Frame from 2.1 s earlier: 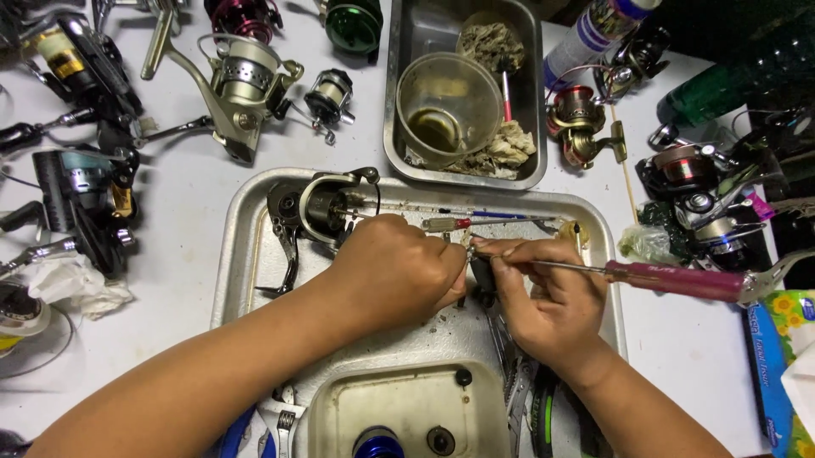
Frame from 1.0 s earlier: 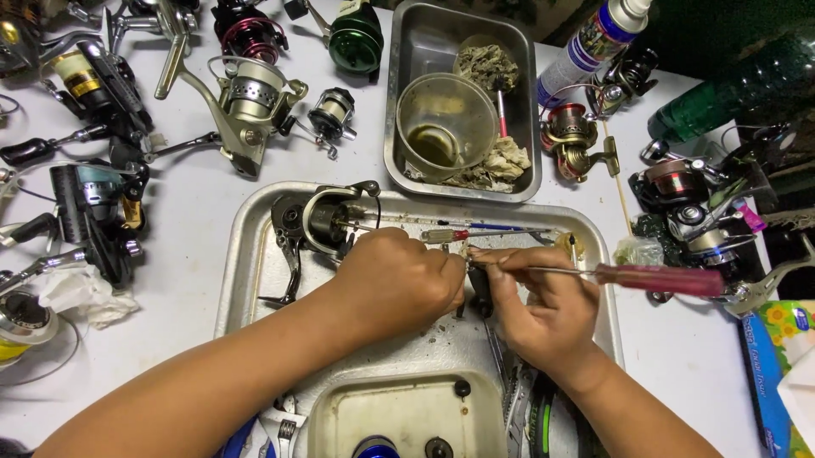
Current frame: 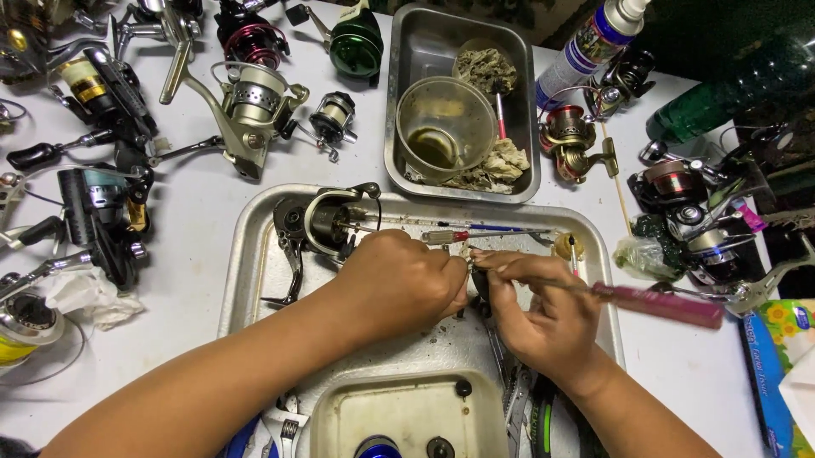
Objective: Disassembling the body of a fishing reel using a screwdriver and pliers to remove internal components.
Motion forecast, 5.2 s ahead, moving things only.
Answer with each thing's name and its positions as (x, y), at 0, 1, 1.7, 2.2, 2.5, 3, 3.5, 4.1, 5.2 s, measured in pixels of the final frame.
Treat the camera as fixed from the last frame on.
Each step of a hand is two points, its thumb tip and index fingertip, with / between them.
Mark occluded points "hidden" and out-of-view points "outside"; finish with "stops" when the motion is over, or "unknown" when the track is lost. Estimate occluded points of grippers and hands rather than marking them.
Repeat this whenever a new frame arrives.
pink-handled screwdriver: (601, 293) (595, 300) (592, 298) (617, 308) (609, 305) (627, 312) (624, 321) (601, 318) (586, 335)
reel crank handle with black knob: (467, 263) (469, 266) (470, 265) (480, 255) (479, 260) (483, 255) (483, 248) (479, 253) (477, 265)
left hand: (466, 282)/(436, 287) (424, 266)/(430, 286) (429, 261)/(428, 285) (445, 242)/(442, 266) (447, 251)/(444, 269) (458, 261)/(448, 275) (488, 265)/(500, 250) (496, 280)/(492, 221) (488, 297)/(479, 228)
right hand: (494, 282)/(502, 272) (489, 286)/(495, 272) (490, 277)/(494, 270) (501, 274)/(517, 271) (495, 275)/(509, 276) (510, 273)/(521, 272) (518, 268)/(538, 267) (509, 265)/(524, 268) (493, 270)/(507, 272)

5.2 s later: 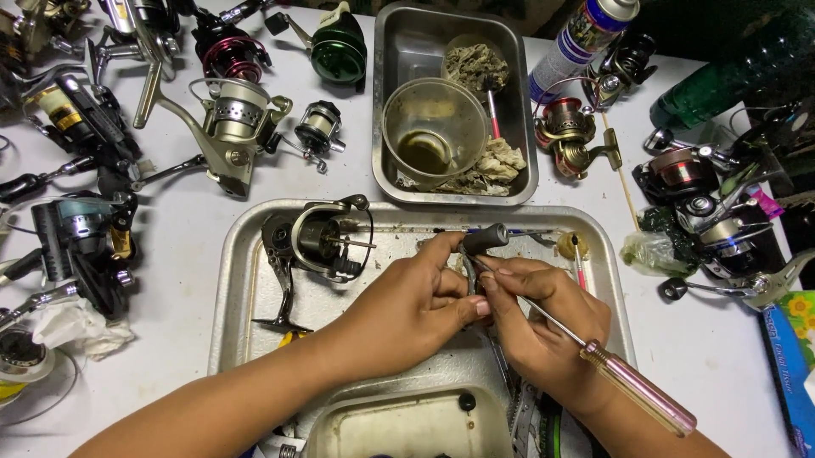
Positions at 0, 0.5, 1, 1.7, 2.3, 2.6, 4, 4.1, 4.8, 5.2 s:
pink-handled screwdriver: (588, 349) (590, 345) (597, 341) (610, 327) (616, 338) (612, 326) (634, 276) (635, 272) (638, 267) (632, 279)
left hand: (483, 311)/(472, 235) (482, 310)/(471, 241) (485, 307)/(478, 249) (488, 303)/(496, 256) (492, 306)/(501, 256) (491, 309)/(493, 247) (479, 298)/(487, 299) (480, 300)/(491, 301) (481, 304)/(475, 312) (483, 309)/(486, 309)
right hand: (488, 281)/(502, 283) (489, 281)/(504, 291) (492, 287)/(512, 299) (501, 278)/(521, 292) (506, 285)/(525, 297) (505, 276)/(522, 288) (517, 267)/(536, 270) (519, 266)/(536, 272) (521, 269)/(535, 270) (512, 286)/(528, 287)

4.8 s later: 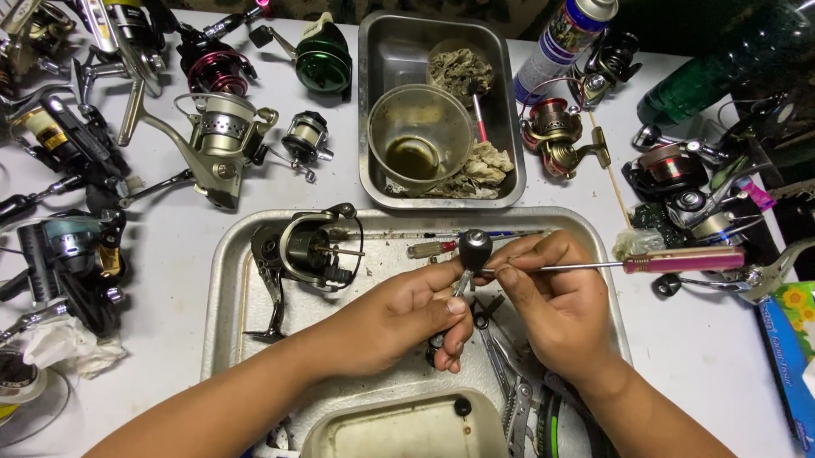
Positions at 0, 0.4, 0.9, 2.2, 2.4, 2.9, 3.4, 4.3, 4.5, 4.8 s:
pink-handled screwdriver: (621, 263) (616, 276) (620, 279) (624, 276) (624, 283) (629, 286) (625, 313) (602, 336) (603, 342) (607, 343)
left hand: (466, 306)/(462, 315) (469, 312)/(474, 311) (466, 308)/(474, 305) (465, 301)/(463, 317) (463, 303)/(476, 314) (461, 295)/(457, 312) (457, 301)/(474, 250) (458, 299)/(486, 270) (461, 301)/(493, 270) (461, 302)/(497, 266)
right hand: (506, 270)/(521, 270) (498, 287)/(514, 288) (504, 280)/(521, 282) (508, 276)/(526, 278) (503, 284)/(518, 284) (506, 278)/(525, 280) (499, 282)/(519, 288) (494, 281)/(517, 298) (490, 285)/(514, 303) (497, 282)/(517, 303)

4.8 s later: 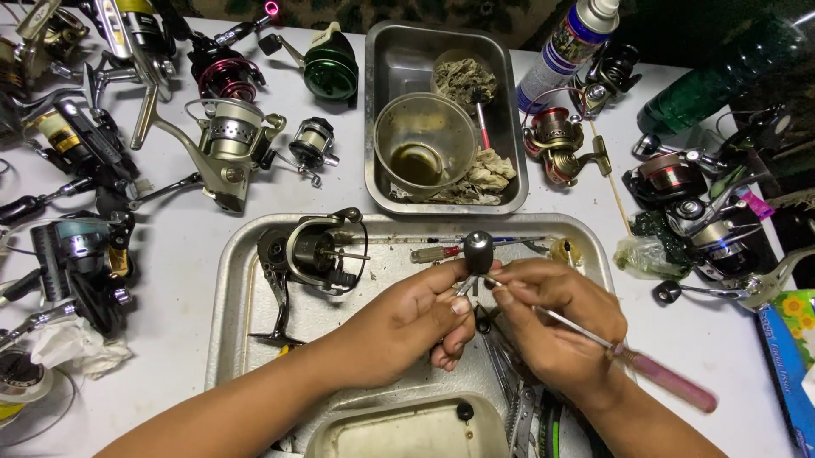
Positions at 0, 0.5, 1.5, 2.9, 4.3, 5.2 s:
pink-handled screwdriver: (609, 347) (619, 335) (594, 350) (592, 348) (591, 354) (596, 346)
reel crank handle with black knob: (463, 288) (451, 267) (458, 278) (463, 279) (467, 288) (463, 282)
left hand: (465, 305)/(500, 270) (455, 286)/(479, 230) (455, 286)/(479, 281) (458, 298)/(484, 249) (470, 312)/(481, 255) (462, 302)/(490, 277)

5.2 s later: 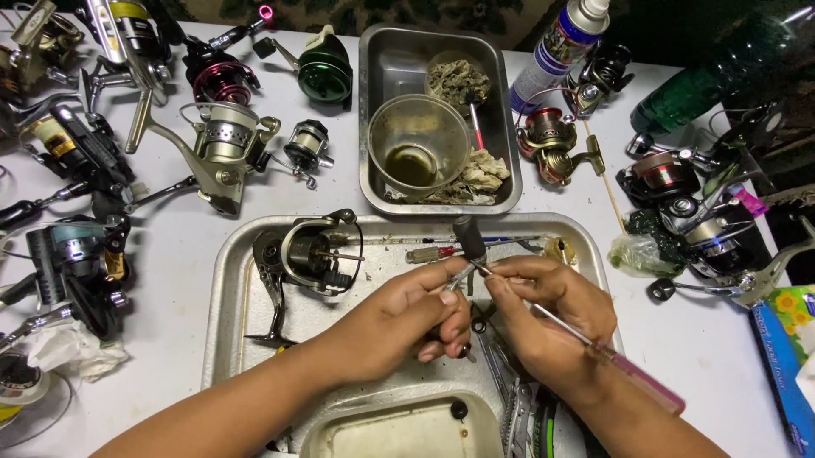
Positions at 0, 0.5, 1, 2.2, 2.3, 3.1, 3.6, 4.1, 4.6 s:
pink-handled screwdriver: (586, 341) (603, 318) (591, 290) (577, 312) (575, 313) (574, 312) (586, 291) (581, 304) (583, 303)
reel crank handle with black knob: (456, 280) (440, 254) (445, 267) (437, 273) stops
left hand: (455, 299)/(482, 275) (438, 261)/(449, 267) (447, 266)/(453, 274) (441, 279)/(447, 274) (440, 279)/(447, 274) (440, 278)/(447, 279) (442, 275)/(452, 279) stops
right hand: (492, 281)/(522, 307) (507, 270)/(533, 286) (494, 269)/(524, 281) (473, 274)/(503, 297) (470, 273)/(495, 291) (469, 276)/(497, 297) (492, 271)/(522, 283) (478, 275)/(499, 289) (477, 274)/(497, 287)

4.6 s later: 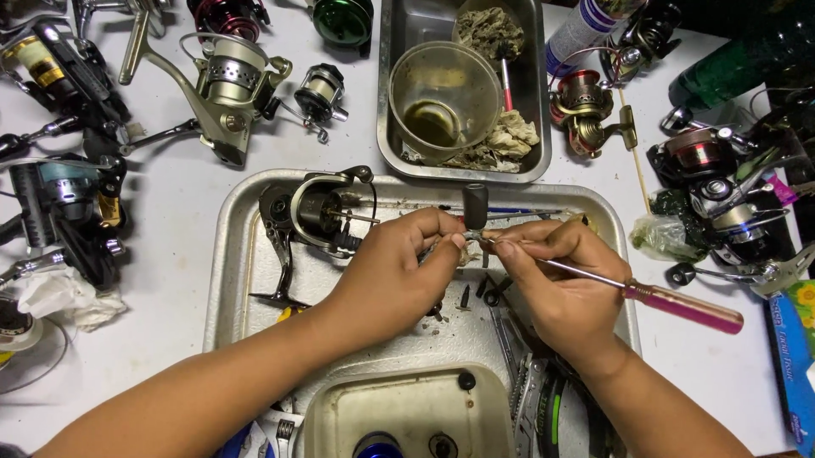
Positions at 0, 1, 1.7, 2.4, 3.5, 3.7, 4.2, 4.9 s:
pink-handled screwdriver: (619, 284) (613, 288) (609, 295) (621, 288) (601, 326) (615, 328) (618, 322) (623, 324)
right hand: (503, 246)/(524, 262) (497, 248)/(518, 263) (489, 252)/(516, 269) (507, 245)/(529, 262) (486, 261)/(512, 284) (500, 259)/(534, 285) stops

